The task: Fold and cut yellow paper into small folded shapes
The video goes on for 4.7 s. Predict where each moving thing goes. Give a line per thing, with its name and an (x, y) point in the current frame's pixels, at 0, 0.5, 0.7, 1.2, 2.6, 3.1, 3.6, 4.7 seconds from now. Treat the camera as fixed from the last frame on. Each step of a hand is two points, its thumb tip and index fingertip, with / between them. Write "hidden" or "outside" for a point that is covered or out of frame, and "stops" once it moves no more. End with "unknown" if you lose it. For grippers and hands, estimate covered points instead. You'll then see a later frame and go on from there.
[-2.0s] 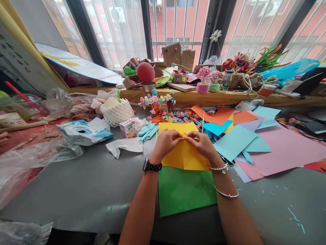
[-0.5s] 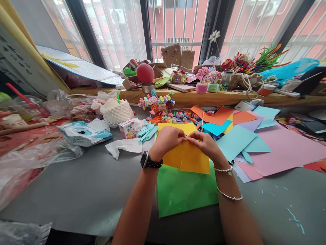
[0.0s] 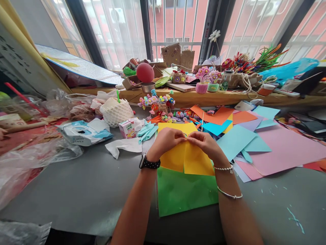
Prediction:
yellow paper piece with lengthwise folds: (177, 158) (178, 158) (178, 158) (165, 164) (173, 168) (177, 173) (171, 161) (162, 159)
yellow paper piece with diagonal crease: (198, 161) (198, 161) (199, 162) (189, 164) (195, 162) (200, 179) (192, 159) (191, 161)
pink patterned ruler: hidden hidden hidden (201, 162) (200, 126) (217, 126) (217, 128) (177, 161)
left hand: (185, 139)/(185, 141) (185, 139)/(185, 140) (185, 138)/(185, 141) (169, 149)/(168, 151) (162, 167)/(152, 158) (167, 170)/(154, 160) (158, 155)/(153, 162) (152, 151)/(147, 162)
right hand: (188, 139)/(188, 142) (188, 139)/(188, 142) (188, 138)/(188, 142) (192, 134)/(191, 136) (202, 128)/(201, 129) (224, 121)/(211, 122) (220, 123)/(218, 123) (178, 171)/(172, 144)

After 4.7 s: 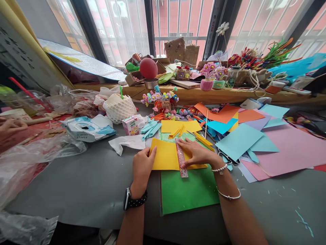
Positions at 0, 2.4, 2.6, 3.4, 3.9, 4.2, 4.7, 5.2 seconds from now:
yellow paper piece with lengthwise folds: (166, 156) (195, 143) (192, 130) (180, 128) (177, 130) (188, 140) stops
left hand: (155, 148)/(151, 159) (181, 154)/(180, 154) (179, 137)/(178, 139) (179, 133)/(182, 134) (177, 130)/(178, 131) (187, 140)/(189, 141) stops
right hand: (182, 169)/(176, 141) (186, 155)/(187, 152) (196, 139)/(188, 138) (193, 136)/(183, 124) (192, 136)/(181, 126) (192, 130)/(189, 130) stops

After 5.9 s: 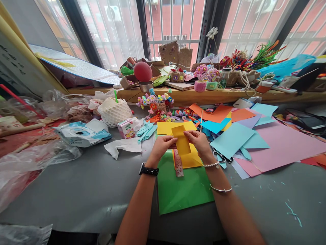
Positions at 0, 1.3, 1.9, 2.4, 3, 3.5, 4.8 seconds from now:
yellow paper piece with lengthwise folds: (181, 140) (177, 134) (177, 132) (178, 137) (177, 138) (178, 139) (180, 135)
left hand: (180, 140)/(180, 140) (174, 134)/(172, 136) (176, 135)/(173, 139) (173, 134)/(169, 128) (174, 137)/(175, 136) stops
right hand: (184, 132)/(183, 135) (181, 136)/(181, 140) (182, 134)/(184, 139) (184, 135)/(182, 136) (183, 135)/(181, 135) (182, 136)/(181, 135) (190, 131)/(188, 129)

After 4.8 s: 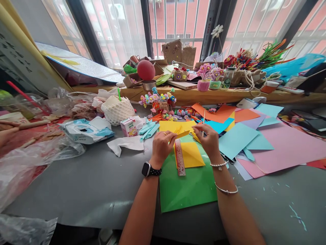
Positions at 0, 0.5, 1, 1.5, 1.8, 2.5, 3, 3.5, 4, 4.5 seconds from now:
right hand: (193, 130)/(191, 128) (191, 131)/(189, 132) (184, 135)/(182, 136) (186, 134)/(184, 134) (187, 133)/(185, 134) (194, 130)/(193, 131) (186, 134)/(185, 134) (185, 135)/(184, 136) (192, 131)/(190, 132) (185, 134)/(183, 132)

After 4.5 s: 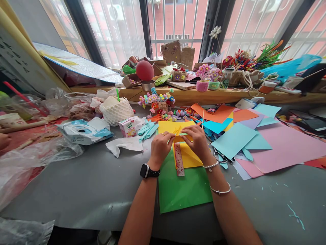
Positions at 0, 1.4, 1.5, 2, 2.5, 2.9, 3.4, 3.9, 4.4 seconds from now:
yellow paper piece with lengthwise folds: (178, 138) (178, 138) (178, 137) (179, 138) (178, 137) (181, 135) (179, 134) (180, 134) (183, 130)
left hand: (174, 138)/(174, 137) (175, 136)/(176, 136) (174, 136)/(175, 136) (174, 137)/(175, 135) (175, 136)/(175, 135) (173, 136)/(173, 135) (166, 132)/(166, 127) (171, 135)/(172, 134) (171, 133)/(171, 135)
right hand: (184, 135)/(182, 132) (181, 136)/(179, 136) (185, 134)/(183, 134) (182, 134)/(181, 134) (183, 134)/(182, 134) (188, 131)/(188, 128) (185, 133)/(183, 134) (194, 128)/(192, 129) (187, 130)/(185, 131)

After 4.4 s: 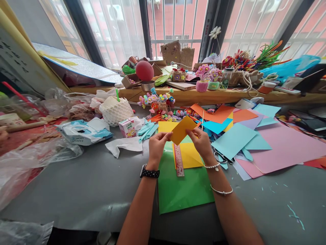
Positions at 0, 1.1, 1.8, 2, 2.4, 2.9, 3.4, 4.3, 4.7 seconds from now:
yellow paper piece with lengthwise folds: (183, 130) (181, 133) (182, 135) (182, 137) (186, 139) (187, 139) (189, 137) (188, 133) (191, 132)
left hand: (171, 133)/(171, 135) (184, 142)/(184, 134) (178, 135)/(177, 132) (178, 133)/(177, 128) (183, 133)/(183, 132) (185, 133)/(184, 133) (185, 133)/(185, 132) (184, 131)/(185, 129) (187, 130)/(188, 129)
right hand: (187, 131)/(185, 132) (182, 135)/(183, 139) (185, 134)/(184, 128) (186, 134)/(183, 129) (189, 131)/(186, 132) (190, 131)/(187, 131) (190, 130)/(187, 130) (191, 129)/(187, 128) (194, 128)/(191, 127)

